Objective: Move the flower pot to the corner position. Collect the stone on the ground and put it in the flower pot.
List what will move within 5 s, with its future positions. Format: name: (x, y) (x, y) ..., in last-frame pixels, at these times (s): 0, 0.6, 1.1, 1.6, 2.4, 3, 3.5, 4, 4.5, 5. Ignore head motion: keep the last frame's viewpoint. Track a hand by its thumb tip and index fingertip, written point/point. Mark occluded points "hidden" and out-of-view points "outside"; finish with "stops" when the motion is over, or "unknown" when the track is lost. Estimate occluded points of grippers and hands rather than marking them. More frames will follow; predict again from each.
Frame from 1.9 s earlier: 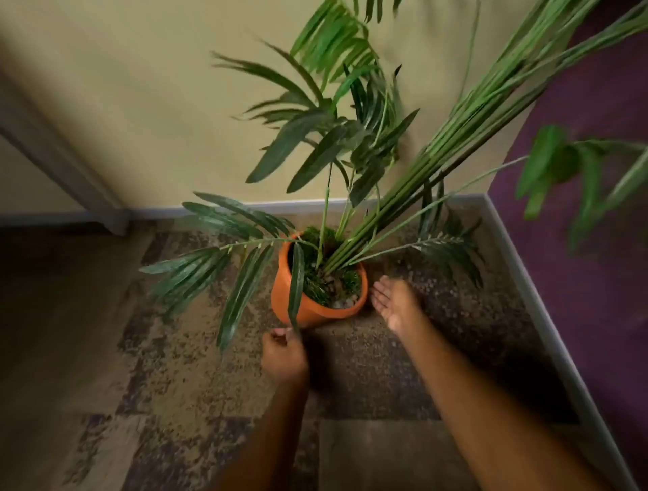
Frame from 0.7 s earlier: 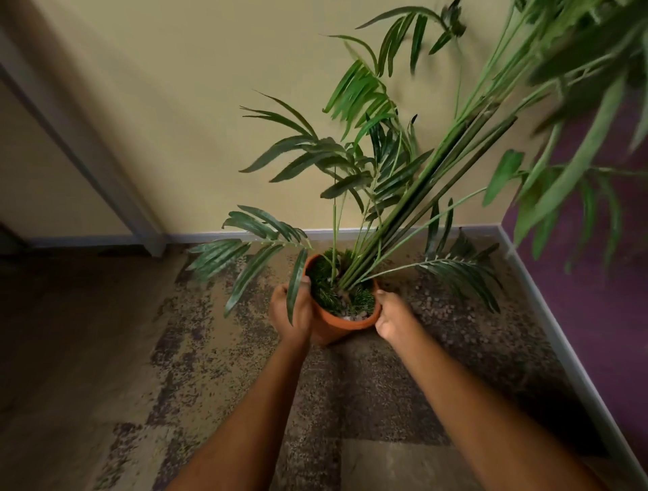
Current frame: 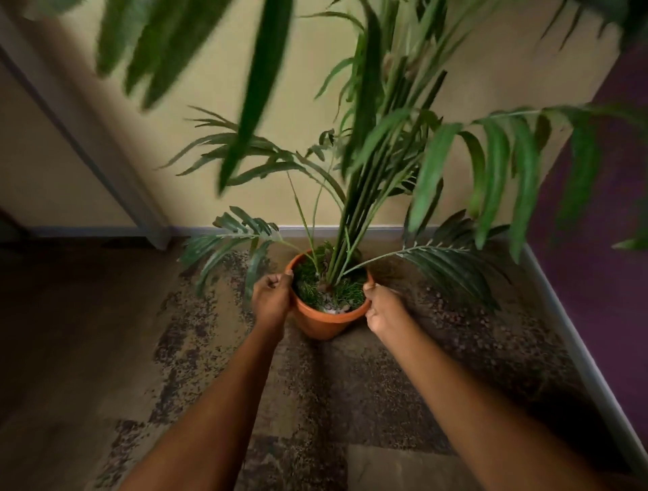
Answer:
orange flower pot with palm plant: (329, 292) (307, 290) stops
handful of brown pebbles: hidden hidden hidden hidden (458, 344) (443, 344) (435, 357) (431, 352) (428, 347) (418, 341)
left hand: (287, 273)/(290, 285) (263, 277)/(269, 289) (265, 281)/(274, 290) (287, 338)/(295, 340) (444, 381)/(413, 331) (431, 366)/(405, 328) unknown
right hand: (362, 288)/(359, 285) (338, 279)/(341, 274) (340, 282)/(337, 277) (370, 296)/(367, 290) (496, 393)/(511, 373) (451, 373)/(454, 349) (432, 371)/(443, 334) unknown

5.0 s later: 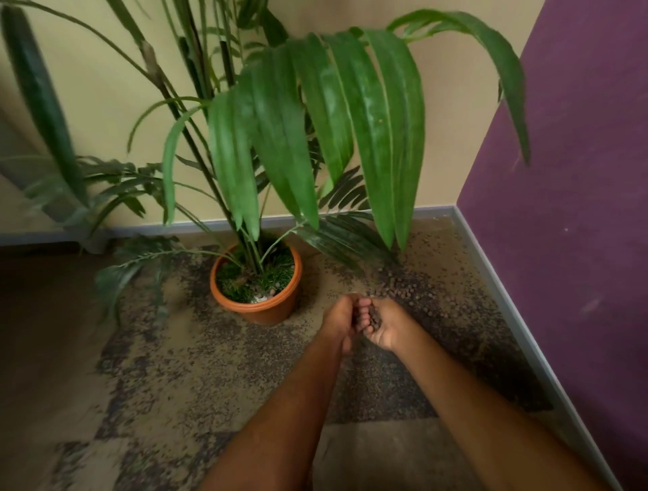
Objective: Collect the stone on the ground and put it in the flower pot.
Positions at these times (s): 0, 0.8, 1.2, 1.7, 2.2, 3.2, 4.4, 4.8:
handful of brown pebbles: (371, 319) (290, 268) (277, 269) (276, 276) stops
handful of brown pebbles: hidden hidden hidden hidden hidden (419, 295) (408, 291) (396, 302)
left hand: (354, 300)/(368, 304) (243, 262)/(256, 255) (240, 255)/(264, 247) (238, 256)/(262, 256) (262, 268)/(277, 259) (388, 326)/(367, 308) (390, 321)/(383, 302) (393, 316)/(391, 312)
right hand: (368, 302)/(364, 306) (292, 246)/(276, 255) (289, 238)/(278, 252) (286, 236)/(280, 243) (319, 252)/(305, 250) (471, 342)/(486, 313) (416, 328)/(424, 299) (399, 333)/(401, 303)

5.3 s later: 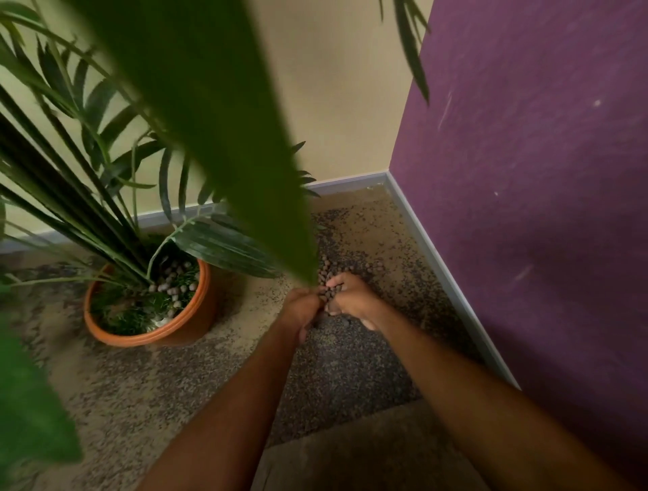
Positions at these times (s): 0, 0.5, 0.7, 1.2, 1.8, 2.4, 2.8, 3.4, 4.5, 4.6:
handful of brown pebbles: (327, 294) (320, 295) (314, 293) (243, 282) (152, 298) (161, 302) (161, 302) (161, 302) hidden hidden
left hand: (322, 306)/(330, 295) (309, 290)/(318, 286) (300, 287)/(309, 286) (227, 278)/(232, 274) (101, 300)/(123, 288) (76, 282)/(114, 276) (112, 292)/(139, 290) (315, 335)/(315, 337) (310, 314)/(310, 314) (312, 315)/(312, 315)
right hand: (331, 311)/(329, 289) (319, 284)/(315, 287) (308, 283)/(305, 286) (233, 272)/(229, 276) (132, 292)/(126, 290) (143, 272)/(127, 276) (171, 263)/(171, 264) (336, 297)/(333, 290) (342, 309)/(338, 300) (341, 307)/(335, 303)

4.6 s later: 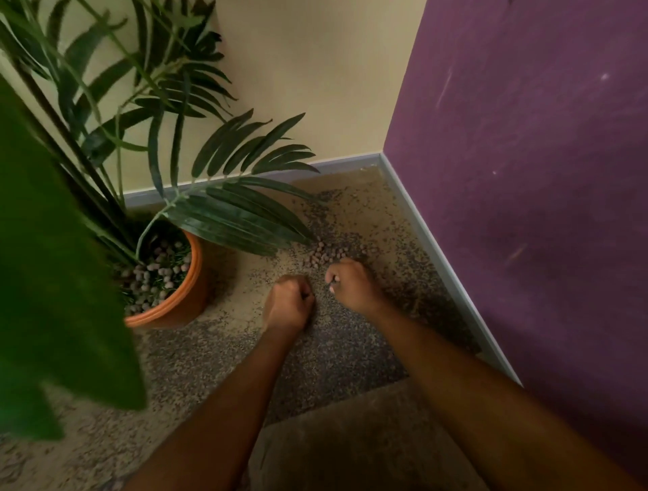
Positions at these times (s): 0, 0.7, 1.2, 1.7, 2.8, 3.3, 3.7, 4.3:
handful of brown pebbles: (325, 255) (325, 255) (332, 252) (321, 253) (327, 274) (289, 276) (215, 273) (146, 275)
left hand: (307, 295)/(308, 296) (307, 267)/(304, 262) (320, 277)/(308, 247) (319, 265)/(316, 253) (323, 262)/(329, 264) (266, 266)/(278, 266) (163, 269)/(170, 265) (77, 265)/(105, 253)
right hand: (336, 288)/(331, 284) (349, 273)/(364, 246) (346, 278)/(350, 245) (329, 268)/(329, 250) (329, 249)/(318, 264) (282, 260)/(271, 267) (206, 256)/(189, 263) (149, 240)/(121, 254)

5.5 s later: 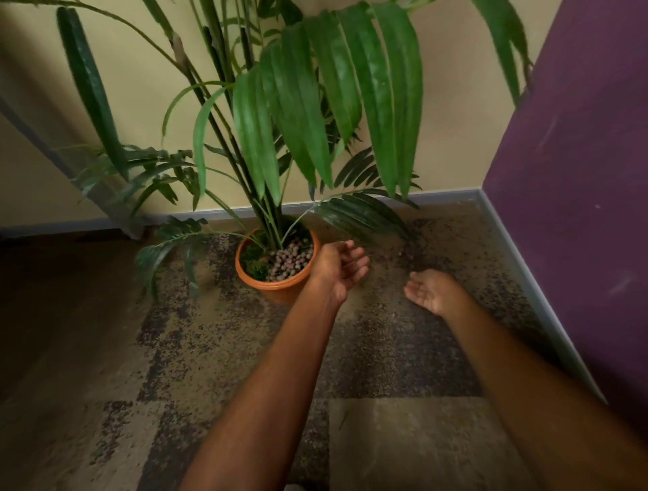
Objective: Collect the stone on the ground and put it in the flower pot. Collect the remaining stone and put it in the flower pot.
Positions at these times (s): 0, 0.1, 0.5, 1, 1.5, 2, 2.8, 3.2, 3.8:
few brown pebbles: hidden hidden (415, 289) (412, 287) (415, 292) (417, 296) (315, 253) (302, 248) hidden
left hand: (349, 251)/(359, 246) (367, 261)/(374, 256) (395, 317)/(393, 301) (386, 309)/(390, 309) (396, 310)/(399, 311) (380, 309)/(383, 306) (307, 248)/(308, 244) (287, 245)/(293, 238) (334, 261)/(343, 254)
right hand: (411, 283)/(409, 283) (421, 299)/(424, 297) (426, 309)/(425, 294) (418, 291)/(407, 279) (424, 298)/(412, 294) (421, 299)/(418, 301) (317, 257)/(307, 247) (308, 245)/(306, 233) (377, 259)/(369, 257)

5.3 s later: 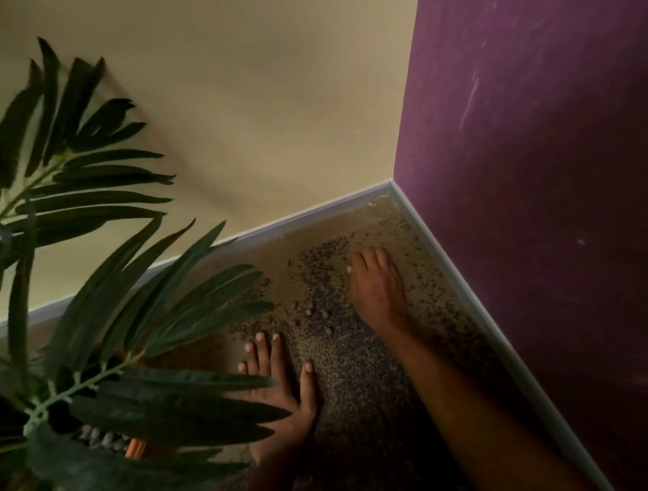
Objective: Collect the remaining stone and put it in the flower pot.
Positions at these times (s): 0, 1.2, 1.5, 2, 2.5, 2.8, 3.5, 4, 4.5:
small handful of brown pebbles: (317, 314) hidden hidden hidden hidden hidden (390, 417) (360, 407) (356, 425)
left hand: (305, 367)/(273, 337) (283, 365)/(249, 342) (284, 368)/(252, 344) (286, 368)/(261, 344) (290, 390)/(276, 379) (308, 425)/(288, 386) (384, 464)/(356, 386) (349, 428)/(362, 413) (331, 437)/(340, 423)
right hand: (354, 271)/(357, 260) (291, 326)/(289, 329) (321, 335)/(318, 326) (315, 334)/(321, 309) (347, 370)/(338, 358) (362, 405)/(354, 393) (401, 485)/(401, 404) (366, 439)/(366, 405) (343, 409)/(333, 416)

